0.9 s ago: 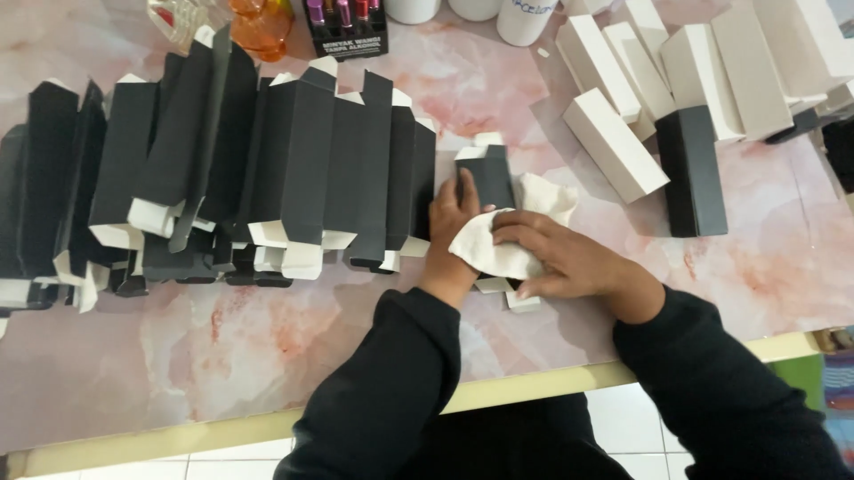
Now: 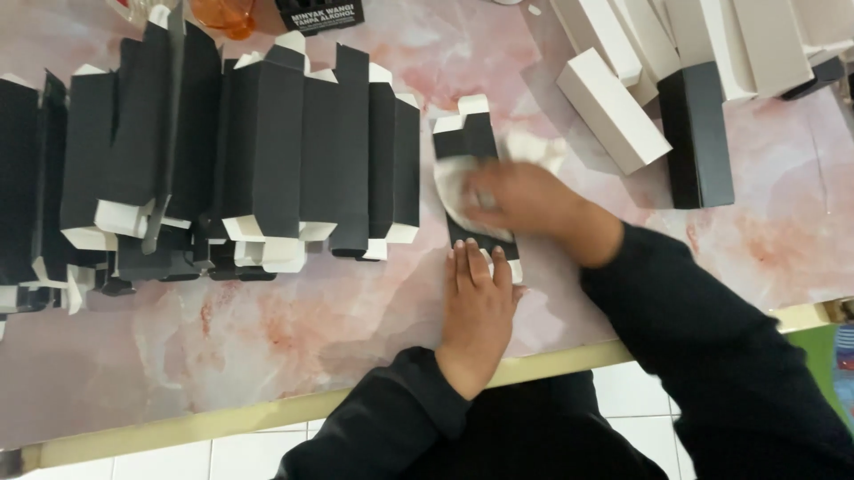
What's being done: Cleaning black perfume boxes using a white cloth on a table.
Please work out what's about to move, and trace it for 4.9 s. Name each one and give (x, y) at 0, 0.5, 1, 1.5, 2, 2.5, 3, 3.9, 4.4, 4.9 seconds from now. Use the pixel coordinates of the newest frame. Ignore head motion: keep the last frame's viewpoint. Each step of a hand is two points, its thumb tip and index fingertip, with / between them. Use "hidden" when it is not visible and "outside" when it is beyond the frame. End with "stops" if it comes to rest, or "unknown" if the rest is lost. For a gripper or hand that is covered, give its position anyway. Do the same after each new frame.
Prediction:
flat black perfume box: (476, 189) (476, 191) (504, 170) (494, 185) (495, 181) (493, 168) (490, 178) (430, 96) (393, 125) (417, 150)
white cloth: (487, 180) (503, 130) (571, 113) (503, 206) (519, 110) (523, 189) (534, 150) (581, 119) (537, 152) (530, 165)
left hand: (523, 286)/(495, 251) (506, 275)/(500, 271) (458, 255)/(455, 249) (515, 326)/(512, 302) (500, 294)/(492, 262) (505, 295)/(487, 259) (504, 294)/(489, 258) (472, 153)/(454, 138) (481, 164)/(458, 134) (455, 150)/(430, 124)
right hand: (465, 202)/(462, 180) (459, 151)/(469, 147) (584, 103)/(577, 103) (451, 234)/(457, 221) (478, 103)/(485, 91) (479, 199)/(486, 194) (463, 137)/(472, 132) (577, 99)/(577, 88) (518, 149)/(532, 116) (520, 136)/(537, 122)

